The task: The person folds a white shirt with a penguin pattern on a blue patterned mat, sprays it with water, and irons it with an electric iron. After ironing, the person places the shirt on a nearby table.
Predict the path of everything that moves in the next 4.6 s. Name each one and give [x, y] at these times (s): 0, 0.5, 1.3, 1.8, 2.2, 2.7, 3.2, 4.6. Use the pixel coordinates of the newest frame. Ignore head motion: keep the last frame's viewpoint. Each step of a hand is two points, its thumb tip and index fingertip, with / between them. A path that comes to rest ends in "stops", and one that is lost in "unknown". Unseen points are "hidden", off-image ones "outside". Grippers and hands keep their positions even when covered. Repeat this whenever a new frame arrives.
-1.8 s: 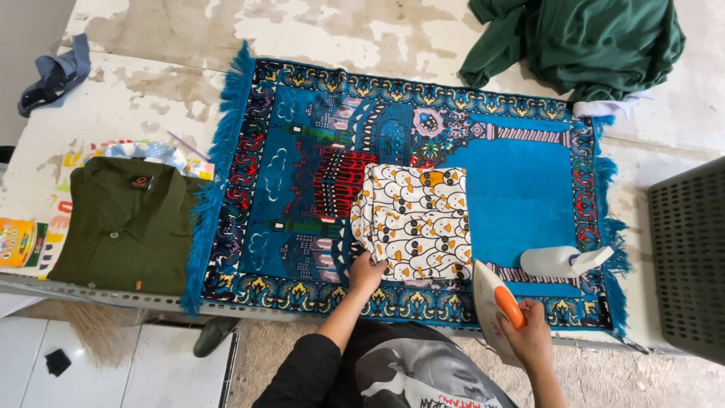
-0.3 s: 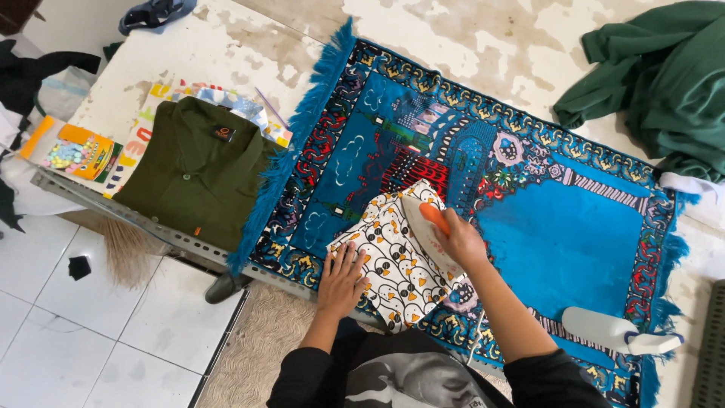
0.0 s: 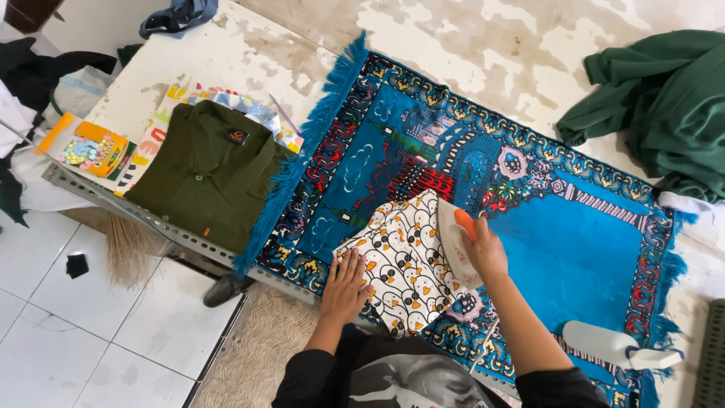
white penguin-pattern shirt: [401, 263] [398, 267] [401, 266] [400, 264] [403, 259] [403, 259] [409, 259] [438, 259]
white and orange electric iron: [459, 241] [424, 254] [427, 248] [444, 234] [477, 261] [496, 290] [521, 291] [565, 340]
left hand: [375, 284]/[366, 255] [378, 286]/[361, 253] [380, 288]/[360, 253] [377, 287]/[361, 254] [377, 286]/[360, 253] [376, 285]/[361, 253] [373, 281]/[359, 251] [405, 253]/[403, 252]
right hand: [460, 234]/[474, 231] [427, 257]/[434, 242] [432, 256]/[438, 239] [448, 241]/[460, 231] [479, 262]/[492, 254] [499, 299]/[513, 295] [524, 287]/[538, 283] [405, 288]/[416, 249]

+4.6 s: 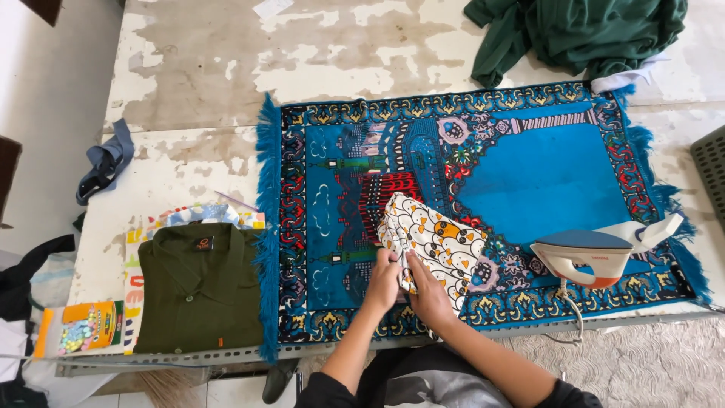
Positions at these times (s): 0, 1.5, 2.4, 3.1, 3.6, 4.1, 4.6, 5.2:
white penguin-pattern shirt: [434, 249] [445, 240] [451, 266] [458, 261] [460, 257] [465, 263] [452, 262] [459, 259]
white and orange electric iron: [582, 257] [582, 257] [582, 257] [582, 257] [582, 257] [585, 258] [515, 285] [436, 252]
left hand: [399, 263]/[398, 262] [373, 216]/[359, 216] [426, 314]/[407, 329] [425, 235]/[421, 230] [446, 260]/[430, 225] [443, 274]/[425, 222] [411, 223]/[425, 210] [421, 208]/[423, 200]
right hand: [419, 292]/[408, 253] [503, 232]/[516, 224] [513, 302]/[527, 294] [450, 264]/[449, 266] [449, 278]/[445, 264] [556, 278]/[621, 277] [522, 306]/[527, 284] [434, 264]/[447, 252]

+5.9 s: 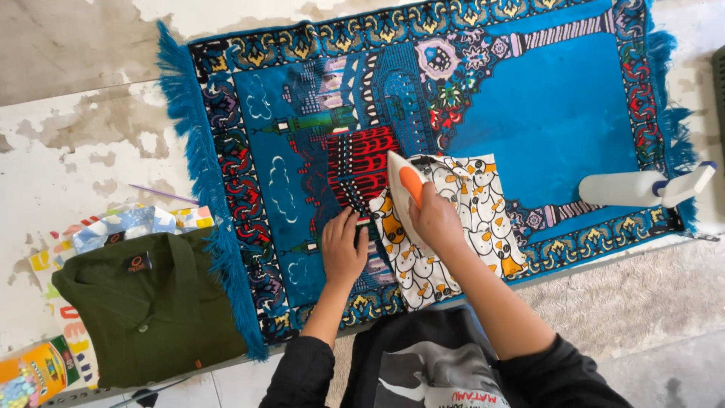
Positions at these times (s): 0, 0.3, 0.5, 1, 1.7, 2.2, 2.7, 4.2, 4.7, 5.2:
white penguin-pattern shirt: [455, 227] [455, 227] [455, 227] [455, 227] [442, 231] [451, 231] [442, 228] [429, 233] stops
white and orange electric iron: [410, 198] [419, 227] [400, 188] [511, 238] [597, 290] [593, 268] [555, 266] [480, 228] [485, 231] [490, 239]
left hand: [362, 227]/[358, 212] [364, 244]/[355, 220] [360, 245]/[353, 221] [359, 245]/[350, 221] [478, 204]/[464, 194] [473, 216]/[460, 208] [455, 174]/[454, 184] [423, 152]/[422, 155] stops
right hand: [408, 204]/[423, 198] [420, 242]/[434, 237] [396, 190]/[412, 185] [515, 239]/[528, 222] [595, 289]/[600, 284] [595, 268]/[592, 259] [550, 264]/[555, 251] [480, 236]/[488, 229] [493, 244]/[498, 233] [502, 250]/[500, 232]

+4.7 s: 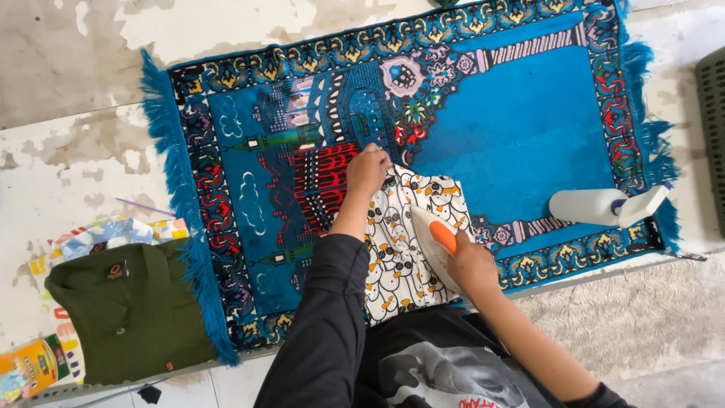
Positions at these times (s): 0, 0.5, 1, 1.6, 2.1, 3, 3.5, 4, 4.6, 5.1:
white and orange electric iron: [442, 246] [448, 254] [561, 324] [674, 281] [486, 303] [462, 263] [497, 231] [458, 310] [505, 311] [416, 350]
left hand: [390, 165]/[388, 167] [389, 164]/[388, 166] [383, 235]/[382, 237] [426, 274]/[405, 249] [437, 302]/[426, 271] [399, 313]/[381, 284] [366, 300]/[351, 282] [379, 317]/[372, 318] [372, 331]/[373, 326] [327, 353]/[327, 350]
right hand: [452, 259]/[459, 248] [462, 265]/[463, 246] [562, 325]/[570, 333] [666, 277]/[675, 284] [487, 298]/[486, 277] [467, 253]/[475, 239] [495, 212]/[511, 211] [463, 300]/[478, 292] [515, 289]/[532, 293] [414, 339]/[425, 316]

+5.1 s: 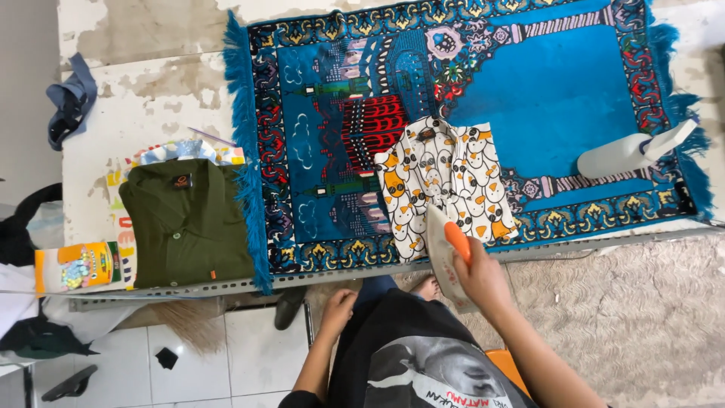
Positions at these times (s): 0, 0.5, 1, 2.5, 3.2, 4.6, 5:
white and orange electric iron: [451, 257] [394, 208] [406, 259] [713, 174] [705, 184] stops
left hand: [357, 292]/[356, 293] [325, 291]/[328, 289] [332, 271]/[333, 277] [420, 234]/[413, 229] [422, 230]/[405, 218] [411, 192]/[404, 193] [414, 193]/[401, 188]
right hand: [447, 257]/[458, 242] [393, 198]/[405, 202] [396, 261]/[411, 265] [692, 184]/outside [566, 219]/[562, 214] [487, 184]/[499, 183] [491, 179]/[500, 178]

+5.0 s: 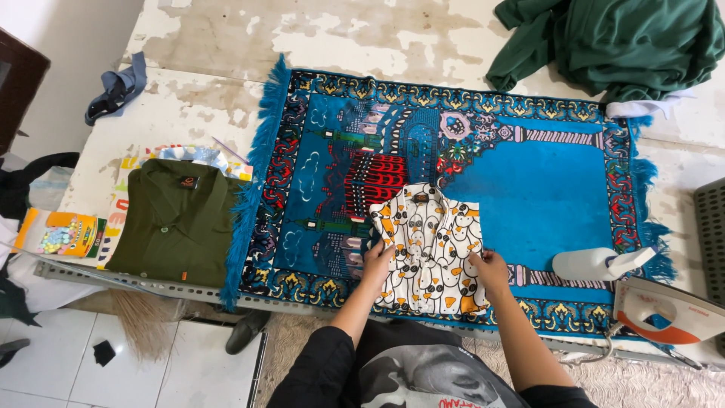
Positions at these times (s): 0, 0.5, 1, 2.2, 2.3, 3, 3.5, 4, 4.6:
white penguin-pattern shirt: [429, 254] [427, 256] [412, 266] [180, 211] [176, 209] [160, 214] [171, 209] [168, 210] [155, 206]
left hand: [395, 246]/[386, 238] [391, 255]/[374, 235] [369, 261]/[359, 238] [128, 214]/[118, 220] [125, 221]/[128, 234] [155, 247]/[148, 224] [194, 210]/[186, 206] [194, 218]/[188, 216] [180, 212]/[171, 197]
right hand: [470, 253]/[480, 255] [465, 255]/[471, 246] [459, 257]/[456, 248] [233, 244]/[257, 235] [219, 244]/[244, 241] [228, 267]/[247, 254] [250, 242]/[255, 237] [209, 188]/[204, 188] [208, 188]/[193, 169]

